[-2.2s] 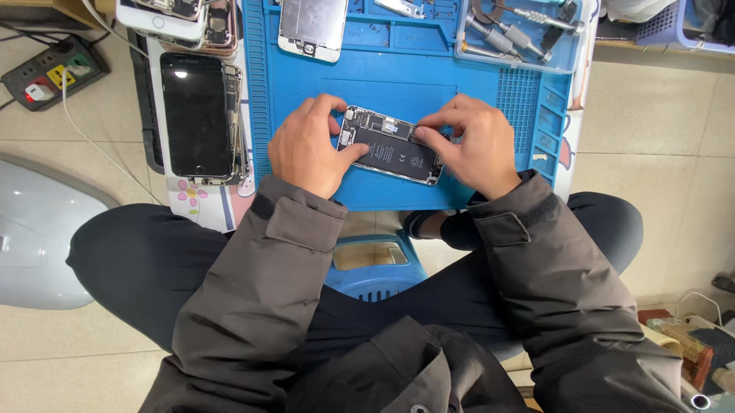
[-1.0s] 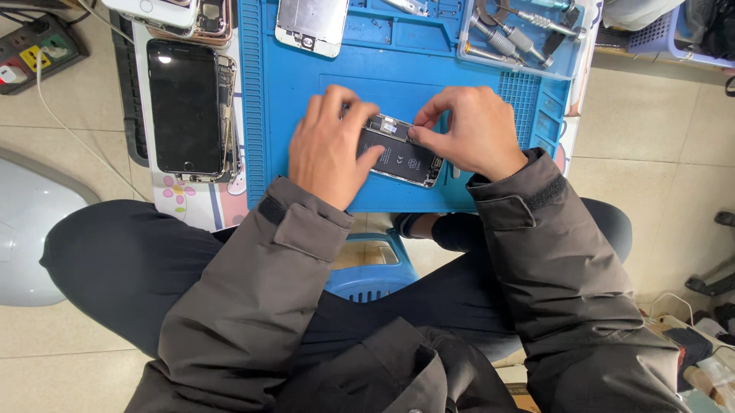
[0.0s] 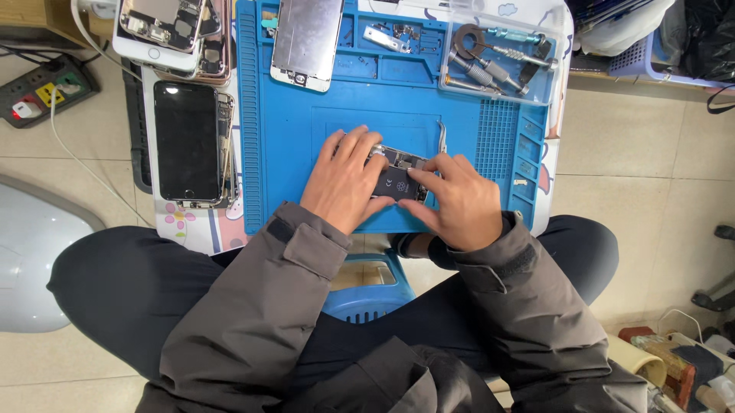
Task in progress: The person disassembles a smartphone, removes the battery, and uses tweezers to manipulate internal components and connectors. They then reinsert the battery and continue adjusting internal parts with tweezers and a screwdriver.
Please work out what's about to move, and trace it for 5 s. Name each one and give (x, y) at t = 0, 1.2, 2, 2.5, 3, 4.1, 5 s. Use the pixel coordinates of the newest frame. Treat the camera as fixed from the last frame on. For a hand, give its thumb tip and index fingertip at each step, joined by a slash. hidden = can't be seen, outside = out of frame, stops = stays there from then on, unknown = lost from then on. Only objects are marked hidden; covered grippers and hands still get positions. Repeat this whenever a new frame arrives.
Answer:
opened phone chassis: (393, 172) (381, 171) (389, 175) (382, 174) (380, 170) (373, 187) (374, 186)
black phone battery: (395, 184) (380, 187) (514, 21) outside (528, 1) hidden hidden
curved metal tweezers: (442, 143) (442, 143) (442, 143) (442, 143) (442, 143) (400, 178) (396, 182)
left hand: (389, 198)/(379, 167) (379, 194)/(376, 157) (384, 200)/(393, 142) (381, 201)/(389, 152) (378, 195)/(375, 168) (372, 162)/(369, 160) (370, 162)/(370, 160)
right hand: (403, 197)/(412, 175) (405, 164)/(409, 167) (546, 42)/(542, 27) (548, 6)/outside (467, 112)/(465, 115) (404, 175)/(396, 170) (404, 173)/(395, 171)

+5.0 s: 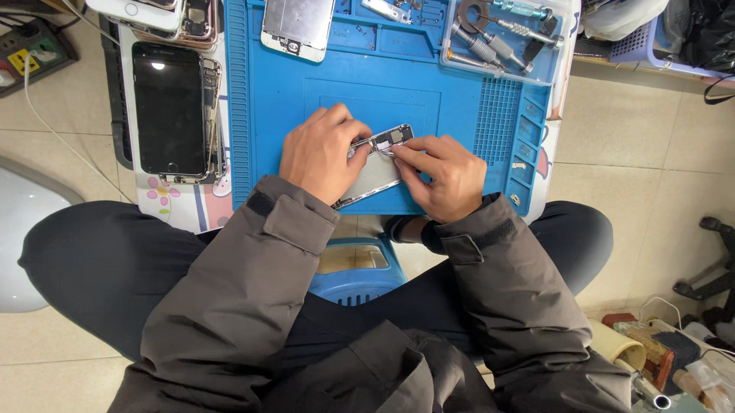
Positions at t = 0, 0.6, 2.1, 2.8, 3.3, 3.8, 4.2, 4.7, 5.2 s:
curved metal tweezers: (396, 156) (396, 158) (395, 158) (393, 158) (392, 157) (390, 157) (388, 156) (387, 157) (434, 142)
right hand: (402, 152)/(392, 150) (401, 152)/(392, 151) (401, 156)/(391, 150) (401, 153)/(391, 150) (400, 153)/(389, 151) (398, 157)/(388, 151) (398, 160)/(386, 153) (398, 160)/(387, 155) (428, 138)/(418, 127)

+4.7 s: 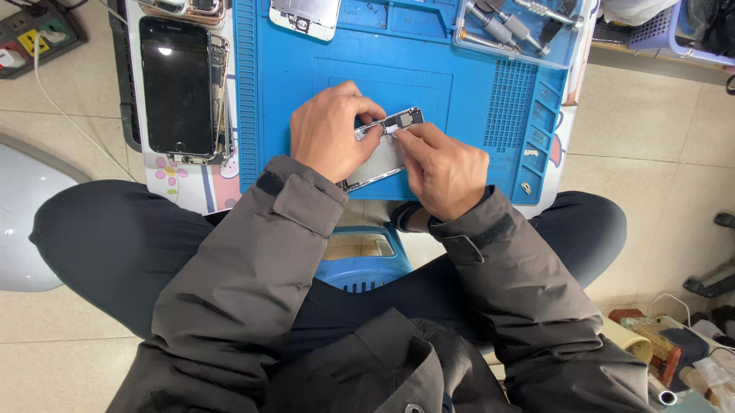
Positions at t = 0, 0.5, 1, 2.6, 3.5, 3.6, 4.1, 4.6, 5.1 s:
opened phone chassis: (378, 150) (382, 149) (382, 148) (385, 138) stops
black phone battery: hidden hidden hidden hidden outside outside outside (461, 81) (381, 142)
curved metal tweezers: (396, 138) (447, 123) (468, 108) (481, 113) stops
left hand: (376, 125)/(380, 123) (381, 128)/(381, 121) (380, 136)/(381, 120) (368, 120)/(383, 115) (370, 128)/(375, 113) (370, 129)/(374, 112) (369, 128)/(372, 110) (375, 87)/(386, 76) (375, 149)/(372, 116)
right hand: (407, 142)/(396, 137) (439, 120)/(429, 108) (463, 104)/(460, 90) outside outside outside outside (475, 101)/(471, 80) (410, 147)/(395, 132)

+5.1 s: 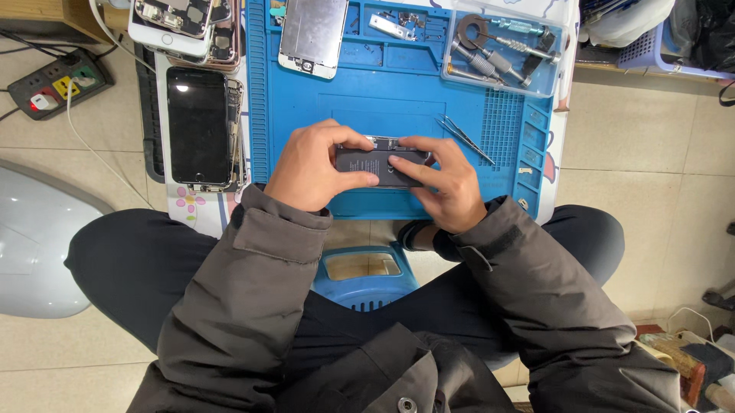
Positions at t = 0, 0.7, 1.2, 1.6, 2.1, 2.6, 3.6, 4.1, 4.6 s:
black phone battery: (379, 168) (376, 169) (379, 171) (382, 171) (388, 172) (394, 174) stops
left hand: (374, 174)/(370, 145) (367, 169)/(363, 147) (369, 173)/(362, 152) (370, 172)/(363, 153) (380, 163)/(377, 153) (394, 168)/(390, 151) stops
right hand: (407, 171)/(391, 158) (394, 186)/(395, 165) (397, 186)/(397, 167) (400, 188)/(399, 167) (395, 185)/(400, 162) (397, 186)/(401, 167) (400, 179)/(400, 173) (403, 173)/(403, 171) (409, 160)/(399, 152)

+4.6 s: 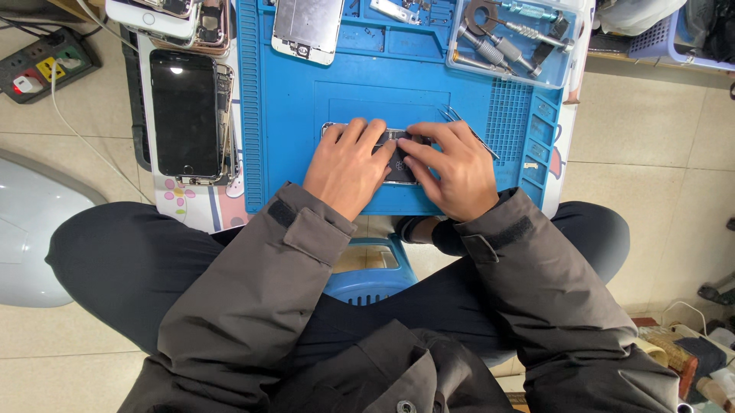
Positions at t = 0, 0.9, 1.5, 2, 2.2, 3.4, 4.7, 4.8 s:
opened phone chassis: (386, 154) (385, 154) (383, 154) (383, 154) (383, 154) (381, 162) (380, 171) (380, 171)
black phone battery: (396, 166) (397, 165) (395, 165) (396, 164) (395, 163) (381, 171) (379, 180) (378, 180)
white phone screen with metal backplate: (307, 23) (307, 23) (307, 23) (307, 23) (307, 23) (315, 18) (319, 35) (317, 25)
left hand: (393, 161)/(390, 143) (384, 164)/(387, 144) (383, 165)/(384, 149) (383, 162)/(386, 148) (383, 162)/(386, 147) (326, 81)/(304, 88) (339, 90)/(275, 30) (340, 85)/(268, 18)
right hand: (410, 153)/(399, 145) (394, 181)/(404, 149) (394, 181)/(403, 149) (396, 183)/(406, 145) (397, 183)/(406, 146) (394, 196)/(407, 131) (389, 212)/(397, 136) (387, 214)/(397, 135)

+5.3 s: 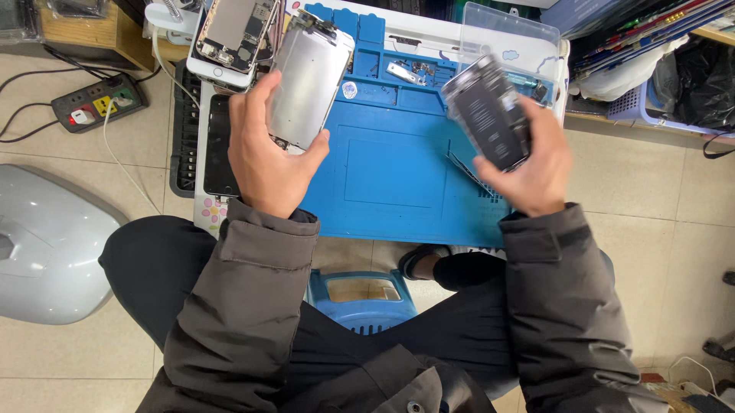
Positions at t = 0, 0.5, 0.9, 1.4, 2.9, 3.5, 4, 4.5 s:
opened phone chassis: (490, 115) (533, 81) (528, 83) stops
black phone battery: (486, 124) (527, 84) (520, 87) stops
curved metal tweezers: (470, 174) (470, 174) (470, 174) (458, 171) stops
white phone screen with metal backplate: (308, 84) (397, 164) (399, 171) (397, 175) (384, 173) stops
left hand: (323, 134)/(278, 78) (393, 200)/(388, 150) (393, 206)/(387, 146) (385, 209)/(391, 152) (396, 146)/(358, 100) (436, 205)/(396, 152) (424, 199)/(386, 148) (415, 185)/(380, 136)
right hand: (480, 154)/(519, 97) (518, 109)/(555, 74) (508, 113)/(561, 71) (435, 162)/(441, 148) (446, 165)/(454, 162) stops

